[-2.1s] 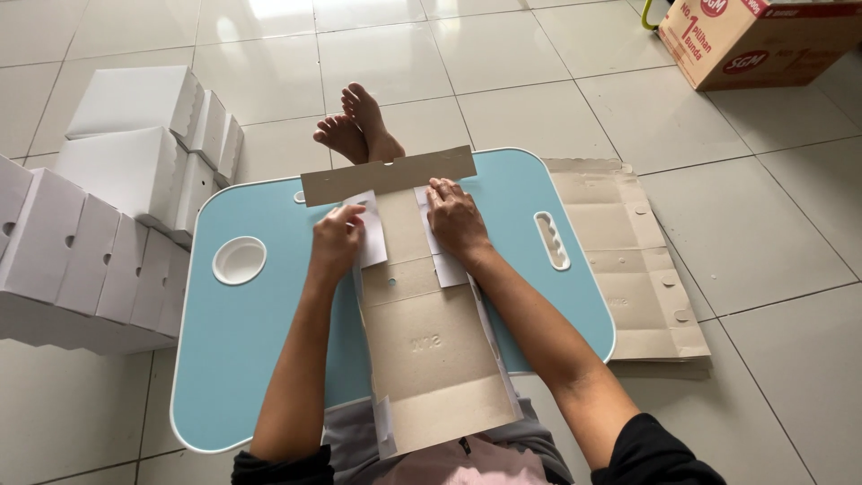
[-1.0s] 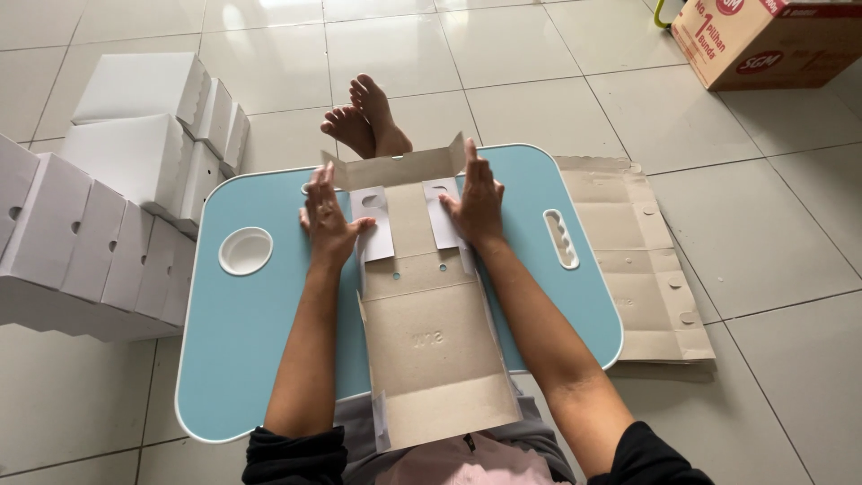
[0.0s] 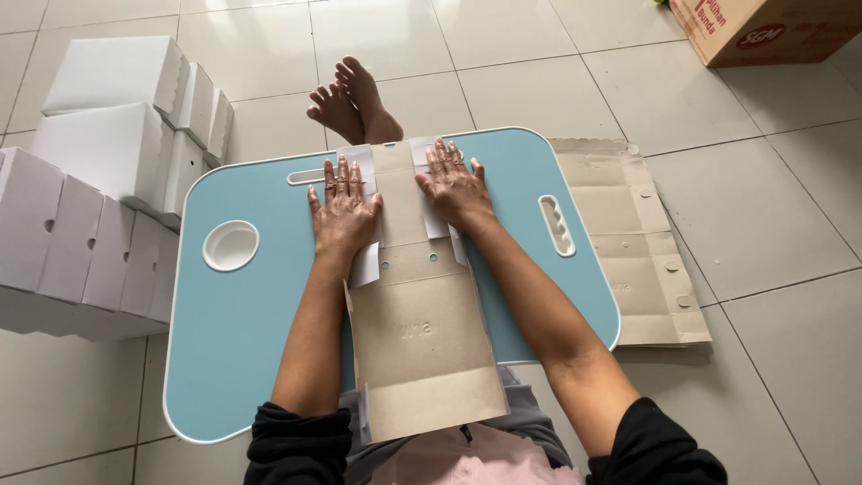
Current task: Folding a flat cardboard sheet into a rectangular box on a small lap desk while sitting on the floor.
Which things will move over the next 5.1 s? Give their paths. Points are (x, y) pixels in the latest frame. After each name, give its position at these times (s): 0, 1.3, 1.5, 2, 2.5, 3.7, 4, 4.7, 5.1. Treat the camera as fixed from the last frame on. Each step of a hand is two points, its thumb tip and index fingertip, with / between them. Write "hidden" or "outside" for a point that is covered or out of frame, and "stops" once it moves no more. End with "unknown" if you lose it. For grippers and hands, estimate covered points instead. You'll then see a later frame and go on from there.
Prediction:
white and brown foldable cardboard box: (412, 276) (403, 241) (401, 238) (403, 242) (402, 243) (396, 243) (396, 243) (401, 248) (403, 255)
left hand: (378, 194)/(355, 165) (363, 229)/(352, 204) (383, 239)/(360, 209) (384, 241)/(360, 211) (362, 288)/(353, 250) (409, 394)/(372, 348) (394, 382)/(373, 357) (372, 369)/(360, 345) (354, 348)/(352, 337)
right hand: (417, 174)/(430, 152) (409, 221)/(427, 186) (410, 215)/(426, 183) (482, 370)/(462, 289) (439, 383)/(451, 304) (461, 374)/(467, 333) (459, 370)/(468, 338) (466, 353)/(467, 334) (473, 329)/(478, 333)

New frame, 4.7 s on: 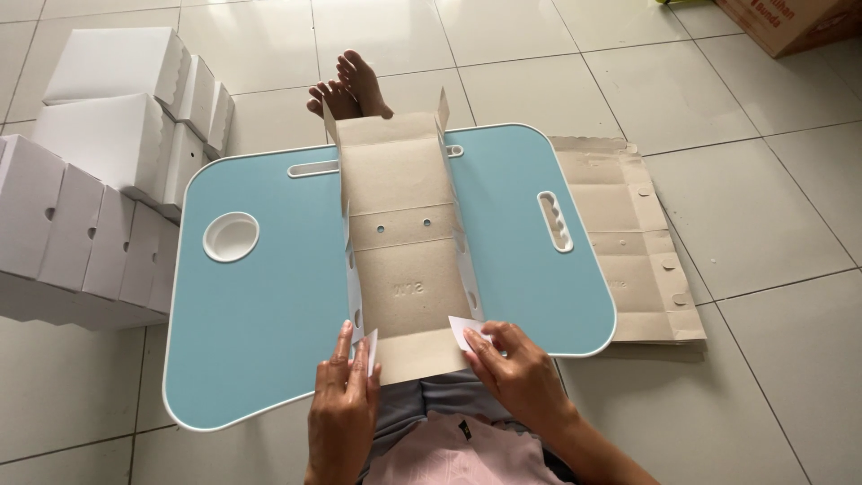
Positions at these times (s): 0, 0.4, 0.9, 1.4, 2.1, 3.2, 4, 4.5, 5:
white and brown foldable cardboard box: (405, 244) (407, 251) (404, 250) (394, 249) (389, 247) (417, 242) (425, 243) (427, 244) (432, 245)
left hand: (375, 365)/(364, 341) (357, 344)/(356, 333) (336, 332)/(333, 307) (469, 347)/(466, 327) (458, 341)/(456, 326) (373, 335)/(371, 304) (392, 358)/(396, 344) (408, 359)/(401, 352) (414, 357)/(397, 352)
right hand: (470, 350)/(470, 331) (476, 326)/(482, 330) (477, 310)/(475, 296) (471, 312)/(458, 302) (469, 325)/(473, 286) (516, 300)/(513, 284) (418, 362)/(414, 340) stops

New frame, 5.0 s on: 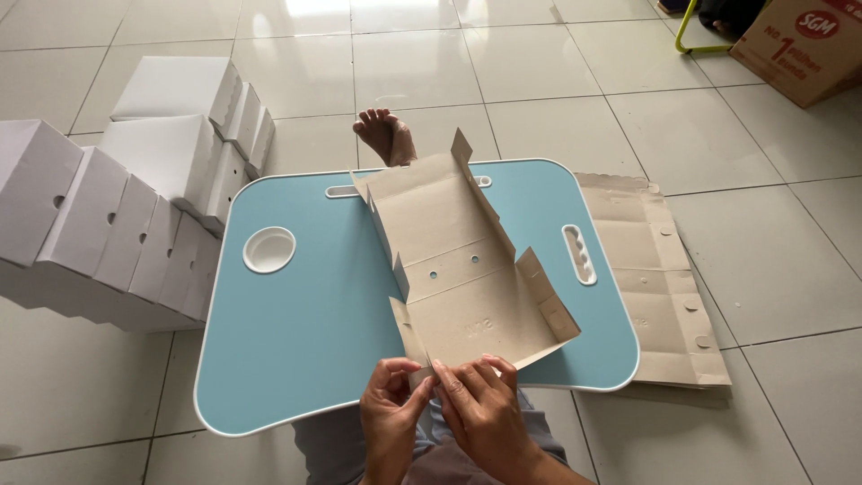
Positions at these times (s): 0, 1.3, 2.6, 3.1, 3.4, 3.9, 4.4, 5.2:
white and brown foldable cardboard box: (458, 269) (459, 267) (441, 252) (440, 253) (441, 253) (448, 253) (447, 253) (433, 253)
left hand: (434, 379)/(418, 372) (419, 374)/(402, 355) (378, 271)/(383, 250) (399, 213)/(395, 208) (396, 208)/(397, 208) (424, 235)/(421, 203) (512, 212)/(502, 204) (481, 260)/(488, 250)

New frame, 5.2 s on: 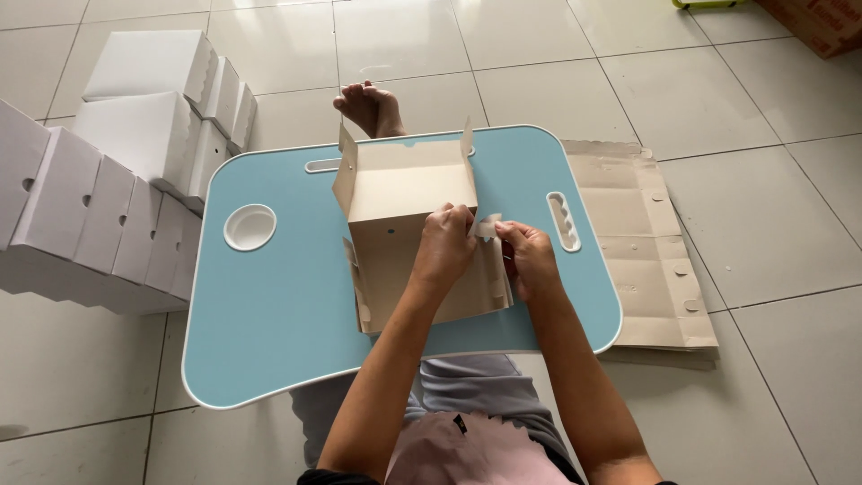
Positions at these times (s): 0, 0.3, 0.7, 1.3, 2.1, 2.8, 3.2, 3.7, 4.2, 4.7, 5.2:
white and brown foldable cardboard box: (415, 232) (419, 233) (423, 227) (427, 228) (448, 232) (446, 231) (445, 230) (430, 231) (427, 236) (425, 229) (423, 211)
left hand: (463, 237)/(470, 227) (476, 242)/(477, 234) (490, 253)/(494, 241) (359, 248)/(344, 231) (380, 259)/(369, 237) (392, 259)/(371, 241) (379, 258)/(369, 243) (382, 256)/(351, 228) (337, 190)/(337, 176) (377, 191)/(363, 162) (357, 194)/(352, 169)
right hand: (499, 227)/(493, 233) (492, 227)/(492, 231) (484, 224)/(488, 224) (490, 203)/(491, 193) (408, 266)/(402, 256) (403, 251)/(395, 259) (393, 247)/(390, 257) (386, 270)/(376, 257) (513, 160)/(500, 154) (477, 170)/(493, 140) (469, 177)/(498, 135)

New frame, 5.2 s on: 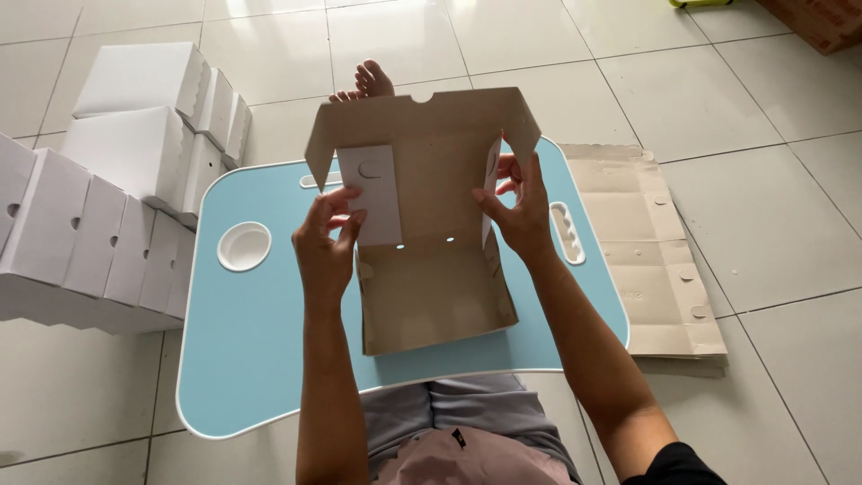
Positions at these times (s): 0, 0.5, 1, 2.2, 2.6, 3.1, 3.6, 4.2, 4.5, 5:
white and brown foldable cardboard box: (427, 226) (413, 256) (384, 241) (380, 225) (381, 226) (373, 227) (381, 226) (445, 214) (459, 222) (468, 226)
left hand: (360, 211)/(354, 186) (478, 259)/(444, 220) (447, 216)/(448, 216) (447, 211)/(451, 206) (451, 212)/(453, 206) (448, 206)/(446, 199) (466, 223)/(468, 197) (402, 217)/(335, 167) (440, 226)/(366, 186) (430, 242)/(423, 236)
right hand: (473, 191)/(502, 147) (436, 241)/(471, 177) (438, 234)/(460, 186) (465, 202)/(457, 201) (460, 203)/(453, 200) (463, 202)/(468, 192) (453, 210)/(475, 197) (523, 155)/(533, 155) (410, 284)/(442, 220) (452, 193)/(447, 205)

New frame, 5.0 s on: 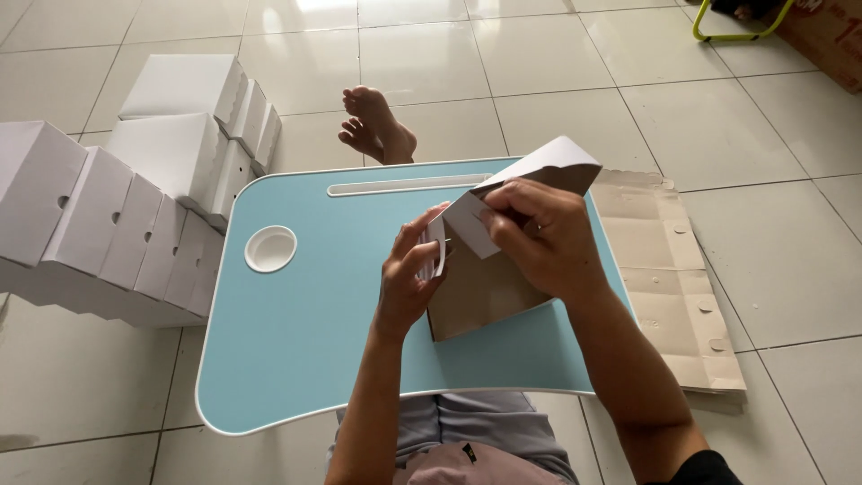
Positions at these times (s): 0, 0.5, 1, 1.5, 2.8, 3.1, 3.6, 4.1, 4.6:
white and brown foldable cardboard box: (498, 242) (499, 234) (502, 228) (503, 228) (447, 259) (446, 257) (442, 268) (447, 290) (452, 289)
left hand: (458, 256)/(451, 249) (429, 240)/(424, 235) (439, 235)/(434, 236) (430, 240)/(434, 231) (373, 256)/(362, 220) (369, 258)/(369, 252) (353, 265)/(360, 238) (353, 284)/(381, 244) (387, 270)/(384, 227)
right hand: (487, 210)/(481, 221) (446, 228)/(448, 232) (454, 234)/(448, 232) (448, 249)/(452, 234) (561, 278)/(576, 198) (510, 256)/(510, 230) (508, 243)/(506, 241) (510, 261)/(491, 231) (515, 236)/(506, 198)

